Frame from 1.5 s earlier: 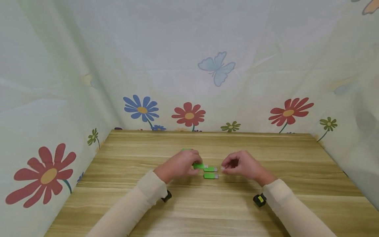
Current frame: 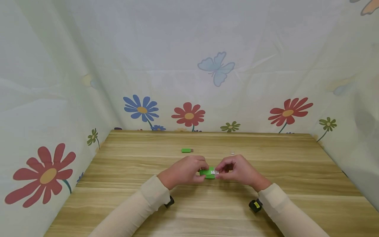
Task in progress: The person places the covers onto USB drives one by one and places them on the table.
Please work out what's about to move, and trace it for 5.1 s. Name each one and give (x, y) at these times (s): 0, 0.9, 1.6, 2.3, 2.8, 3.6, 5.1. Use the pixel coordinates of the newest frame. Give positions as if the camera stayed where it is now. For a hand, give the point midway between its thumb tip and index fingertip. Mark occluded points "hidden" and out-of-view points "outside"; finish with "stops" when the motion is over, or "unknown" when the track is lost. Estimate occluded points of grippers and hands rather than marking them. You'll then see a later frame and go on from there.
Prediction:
green USB drive: (207, 172) (207, 173) (208, 174) (209, 173) (208, 166) (208, 161) (210, 162)
clear USB cap: (217, 172) (216, 173) (216, 174) (215, 173) (215, 166) (214, 161) (215, 162)
left hand: (209, 174) (210, 174) (211, 175) (211, 174) (212, 168) (206, 162) (207, 162)
right hand: (218, 173) (218, 173) (217, 173) (216, 173) (216, 166) (215, 160) (217, 162)

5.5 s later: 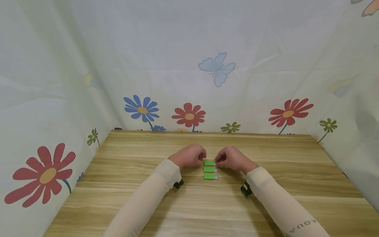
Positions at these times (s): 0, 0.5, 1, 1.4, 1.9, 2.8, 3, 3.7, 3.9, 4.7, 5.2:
green USB drive: (187, 151) (187, 151) (187, 151) (190, 151) (190, 151) (189, 151) (188, 152) (191, 153) (191, 155) (198, 162) (202, 167)
clear USB cap: (233, 154) (233, 154) (233, 154) hidden hidden hidden hidden (232, 155) (231, 156) (224, 164) (221, 169)
left hand: (206, 160) (199, 150) (193, 151) (192, 151) (192, 151) (190, 152) (190, 152) (195, 154) (196, 156) (201, 164) (206, 168)
right hand: (218, 162) (225, 153) (233, 150) (234, 151) (235, 153) (238, 155) (238, 156) (236, 155) (234, 157) (225, 165) (222, 169)

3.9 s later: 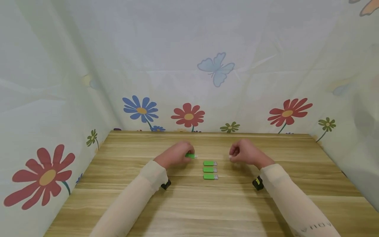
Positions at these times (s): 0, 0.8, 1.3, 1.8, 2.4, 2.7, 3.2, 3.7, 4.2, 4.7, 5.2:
green USB drive: (191, 156) (197, 163) (202, 168) (204, 170) (206, 172) (206, 172) (207, 172) (207, 172) (207, 171) (207, 161) (207, 154)
clear USB cap: (230, 157) (224, 165) (220, 170) (218, 171) (217, 172) (216, 173) (215, 172) (214, 173) (214, 171) (213, 161) (213, 154)
left hand: (195, 156) (201, 164) (205, 169) (208, 171) (209, 172) (209, 173) (209, 173) (211, 173) (211, 173) (210, 163) (209, 155)
right hand: (233, 157) (225, 165) (221, 169) (220, 171) (218, 173) (218, 173) (217, 173) (216, 173) (214, 172) (214, 162) (215, 155)

